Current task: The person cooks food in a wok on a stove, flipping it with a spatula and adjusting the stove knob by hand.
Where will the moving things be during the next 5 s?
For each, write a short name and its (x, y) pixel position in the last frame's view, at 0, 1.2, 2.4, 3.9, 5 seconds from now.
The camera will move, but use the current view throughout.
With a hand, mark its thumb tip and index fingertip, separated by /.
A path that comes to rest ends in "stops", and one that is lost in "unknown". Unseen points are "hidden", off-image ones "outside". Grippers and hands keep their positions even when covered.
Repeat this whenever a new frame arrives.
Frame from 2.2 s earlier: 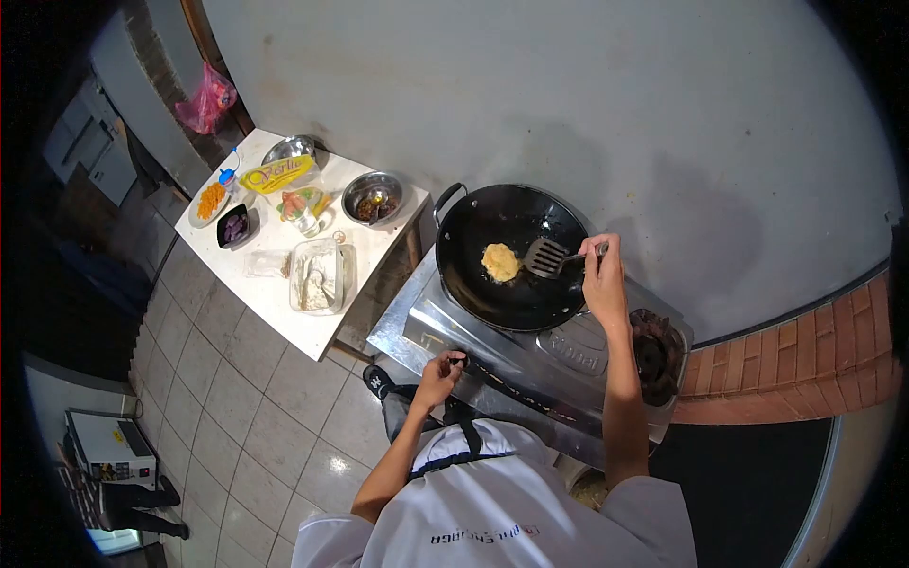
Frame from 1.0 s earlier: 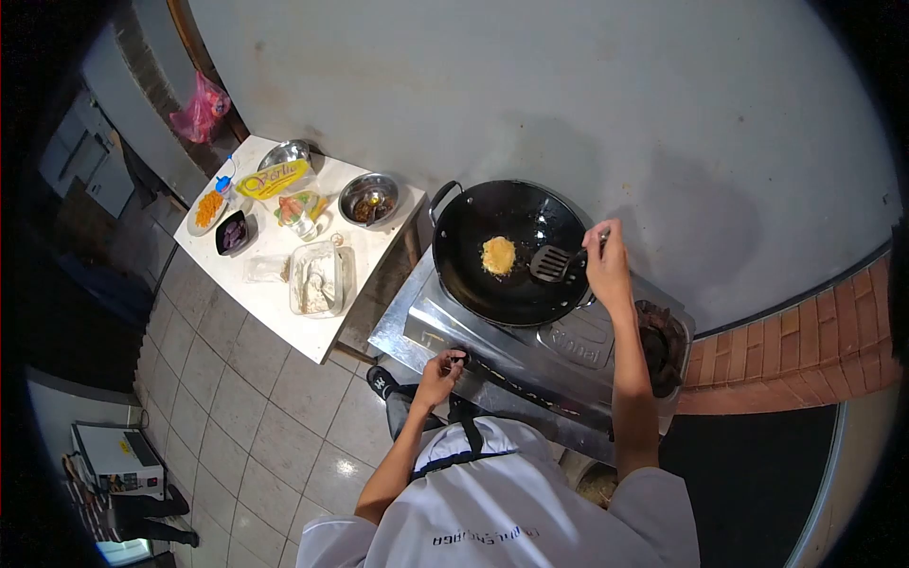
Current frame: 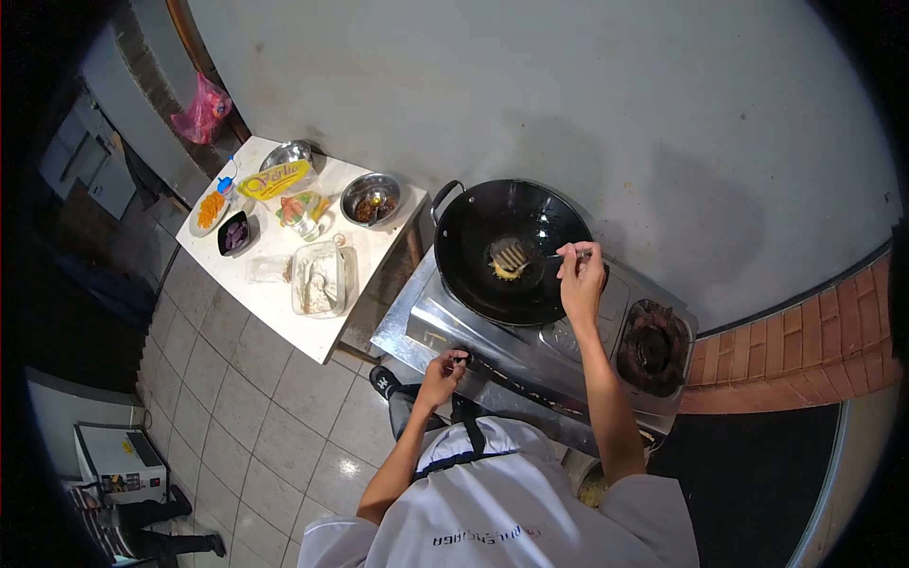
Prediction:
slotted metal spatula: (530, 258) (530, 267) (538, 259) (521, 268) (553, 263)
right hand: (568, 247)/(571, 248) (555, 266)/(562, 265) (579, 252)/(580, 253) (548, 273)/(554, 274) (583, 242)/(584, 242)

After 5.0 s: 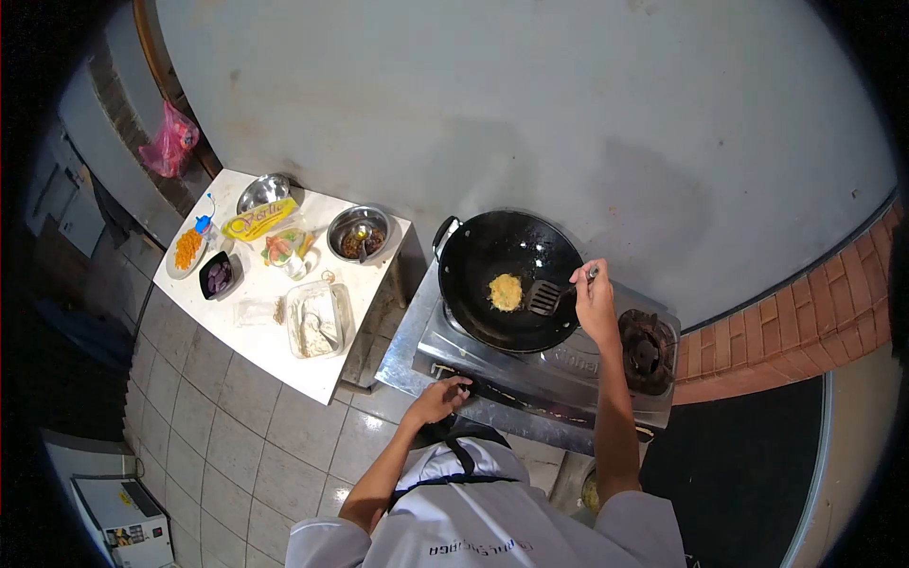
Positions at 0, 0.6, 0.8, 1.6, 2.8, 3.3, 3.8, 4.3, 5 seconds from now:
slotted metal spatula: (557, 293) (546, 292) (539, 293) (518, 273) (541, 293) (525, 296) (524, 295) (524, 291) (560, 287)
round golden fritter: (506, 293) (500, 285) (500, 287) (483, 266) (510, 289) (505, 288) (504, 286) (506, 284) (513, 288)
left hand: (463, 398)/(469, 384) (459, 400)/(470, 384) (468, 398)/(474, 384) (455, 403)/(465, 384) (473, 403)/(476, 389) (473, 405)/(476, 391) (466, 406)/(477, 390) (476, 403)/(480, 389) (481, 403)/(482, 390)
right hand: (583, 271)/(584, 271) (577, 269)/(578, 269) (574, 274)/(576, 274) (546, 249)/(549, 249) (584, 286)/(580, 286) (558, 301)/(557, 301) (552, 301)/(556, 301) (553, 293)/(557, 294) (601, 281)/(599, 281)

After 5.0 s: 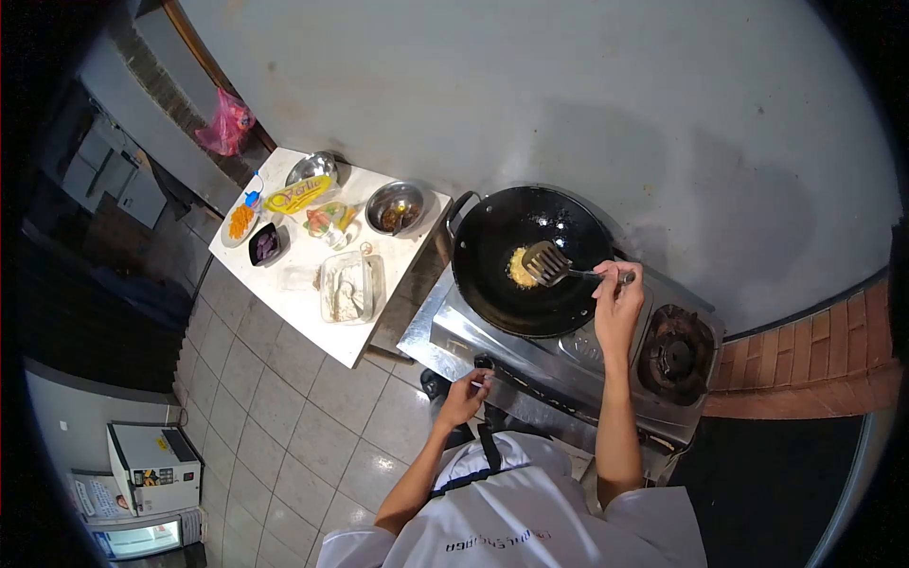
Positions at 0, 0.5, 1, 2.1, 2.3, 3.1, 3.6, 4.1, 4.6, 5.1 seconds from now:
slotted metal spatula: (565, 270) (556, 280) (551, 283) (567, 273) (584, 273) (564, 267) (525, 250) (565, 280) (544, 284) (543, 282)
round golden fritter: (525, 267) (525, 267) (525, 267) (525, 267) (525, 267) (519, 264) (488, 263) (514, 271) stops
left hand: (488, 384)/(492, 371) (481, 374)/(483, 364) stops
right hand: (613, 267)/(611, 267) (592, 269)/(593, 271) (588, 272)/(589, 275) (613, 266)/(614, 267) (620, 262)/(620, 263) (592, 245)/(594, 247) (549, 242)/(553, 238) (605, 270)/(603, 272) (585, 281)/(581, 282) (578, 284)/(576, 285)

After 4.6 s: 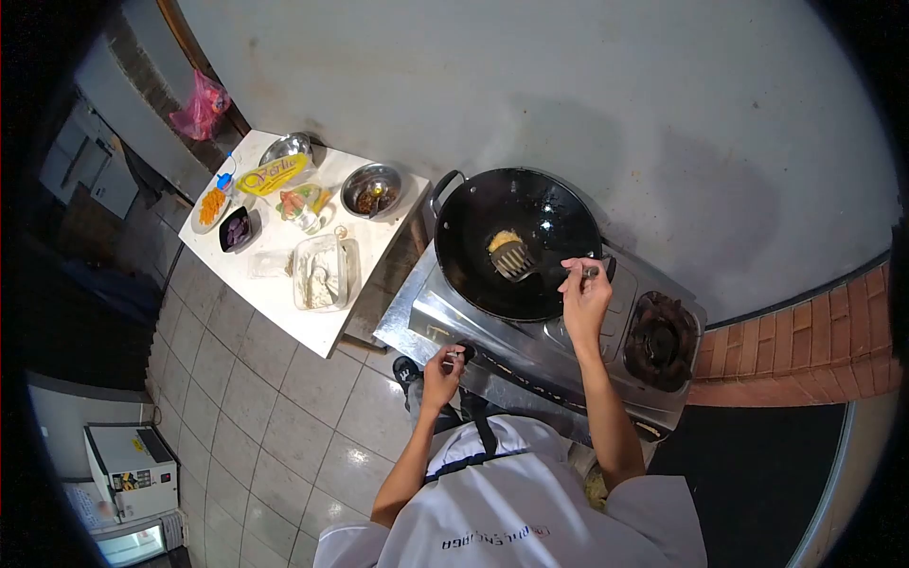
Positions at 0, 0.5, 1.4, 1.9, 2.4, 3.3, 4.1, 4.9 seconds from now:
slotted metal spatula: (533, 266) (532, 264) (533, 263) (532, 265) (557, 251) (532, 238) (536, 234) (538, 264)
round golden fritter: (506, 248) (506, 248) (506, 248) (506, 248) (506, 248) (478, 235) (508, 258) (510, 251)
right hand: (575, 263)/(571, 264) (568, 266)/(566, 267) (576, 263)/(573, 266) (575, 268)/(573, 270) (602, 248)/(601, 249) (565, 227)/(566, 228) (563, 230)/(566, 229) (578, 259)/(578, 263)

